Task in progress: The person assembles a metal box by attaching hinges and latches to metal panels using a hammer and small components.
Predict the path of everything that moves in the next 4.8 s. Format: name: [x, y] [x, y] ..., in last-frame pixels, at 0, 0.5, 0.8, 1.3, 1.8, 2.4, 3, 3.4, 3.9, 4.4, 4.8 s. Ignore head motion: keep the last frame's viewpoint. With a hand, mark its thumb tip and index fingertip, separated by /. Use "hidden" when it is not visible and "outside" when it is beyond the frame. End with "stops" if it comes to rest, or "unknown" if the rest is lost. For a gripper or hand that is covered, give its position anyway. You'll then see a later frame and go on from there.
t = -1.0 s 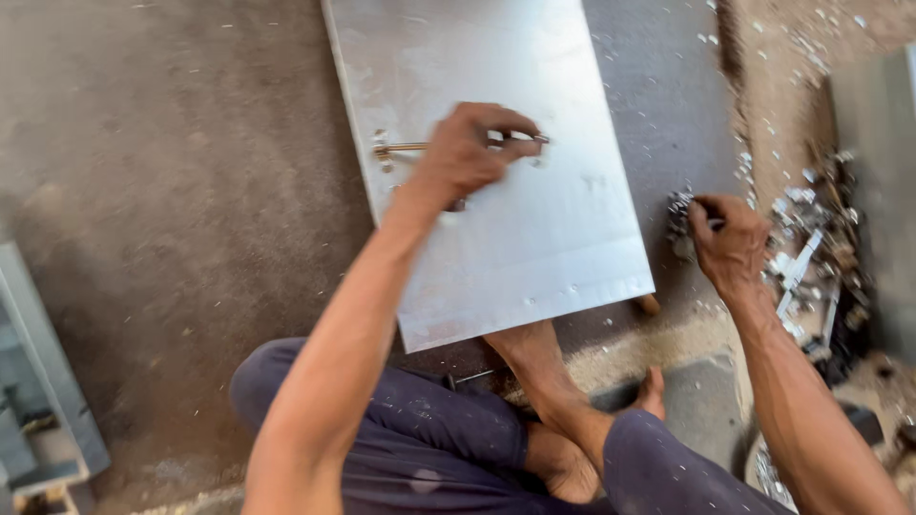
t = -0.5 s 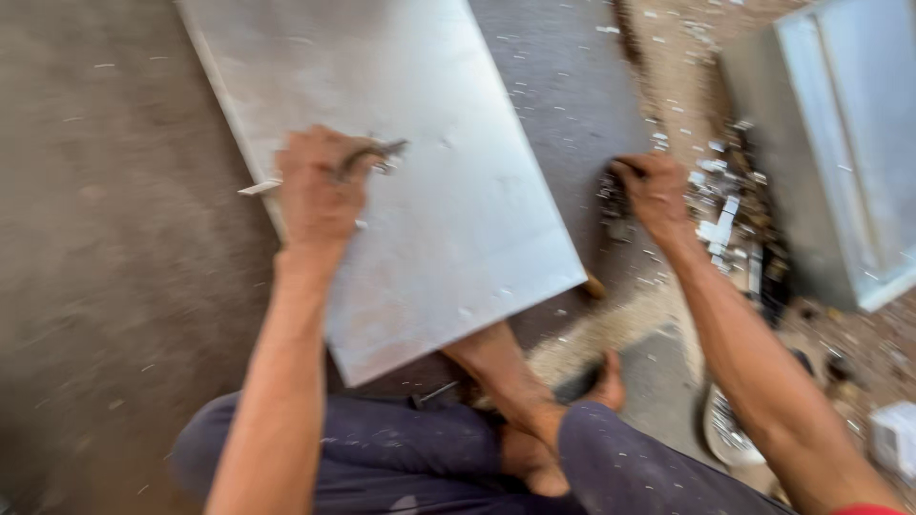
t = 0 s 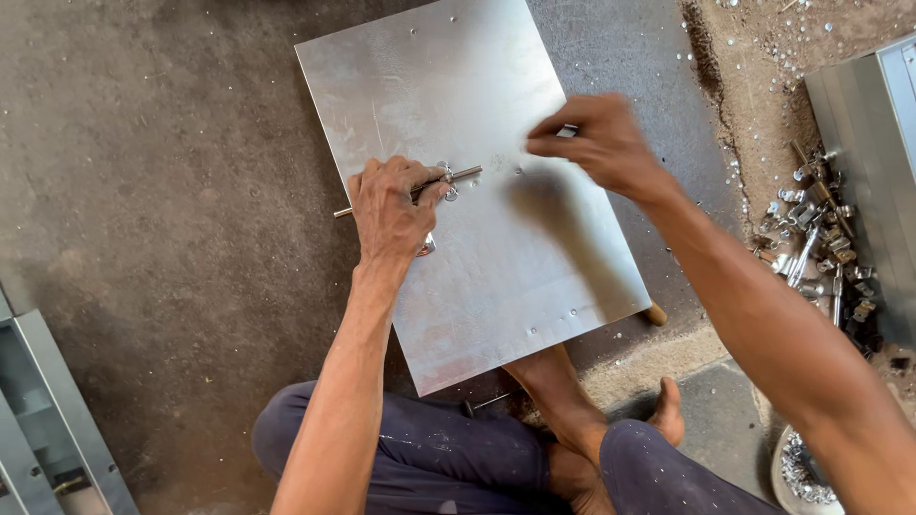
shallow sheet-metal door panel: [469, 186] [469, 186] [469, 186] [469, 186] [469, 186] [443, 203] [617, 204] [492, 247] [482, 236] [422, 157] [461, 212]
metal sliding bolt latch: [415, 190] [408, 192] [409, 193] [412, 194] [413, 189] [418, 166] [509, 258] [563, 313] [549, 291] [470, 228] [529, 323]
wooden-handled hammer: [653, 313] [653, 313] [653, 313] [653, 313] [653, 313] [653, 313] [653, 313] [653, 313] [653, 313] [653, 313] [680, 333]
left hand: [447, 185]/[439, 171] [450, 188]/[437, 180] [447, 188]/[440, 173] [442, 187]/[440, 177] [440, 186]/[441, 175] [413, 269]/[374, 199] [586, 341]/[650, 283] [483, 391]/[487, 364] [464, 267]/[478, 244] [388, 184]/[405, 160] [462, 268]/[479, 248]
right hand: [532, 145]/[534, 136] [448, 164]/[451, 159] [452, 151]/[448, 140] [466, 185]/[462, 183] [456, 183]/[466, 157] [469, 180]/[456, 154] [726, 239]/[649, 224] [574, 244]/[523, 232] [550, 287]/[529, 266] [474, 218]/[491, 193] [630, 288]/[667, 260]

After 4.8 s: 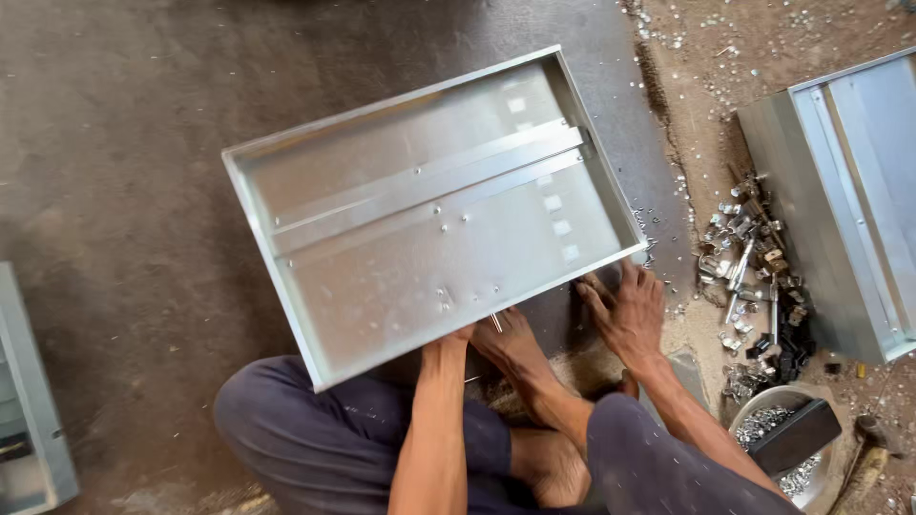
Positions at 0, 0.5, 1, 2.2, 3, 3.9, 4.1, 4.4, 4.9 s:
shallow sheet-metal door panel: [437, 215] [445, 211] [449, 210] [455, 213] [482, 201] [499, 188] [493, 191] [496, 194] [480, 194]
metal sliding bolt latch: [497, 322] [513, 319] hidden hidden [537, 312] [552, 299] [545, 301] [553, 303] [542, 296]
wooden-handled hammer: [638, 346] [646, 331] [544, 255] [552, 256] [601, 193] [616, 180] [605, 187] [612, 186] [585, 200]
left hand: [437, 269]/[453, 252] [438, 268]/[456, 250] [441, 265]/[461, 245] [438, 272]/[465, 251] [455, 279]/[485, 254] [461, 280]/[489, 250] [467, 288]/[483, 262] [477, 278]/[507, 255] [500, 291]/[529, 230]
right hand: [587, 289]/[619, 263] [697, 379]/[701, 356] [587, 317]/[579, 331] [553, 323]/[553, 331] [599, 277]/[620, 264] [606, 266]/[632, 253] [607, 269]/[628, 254] [608, 266]/[630, 251] [600, 269]/[610, 256]

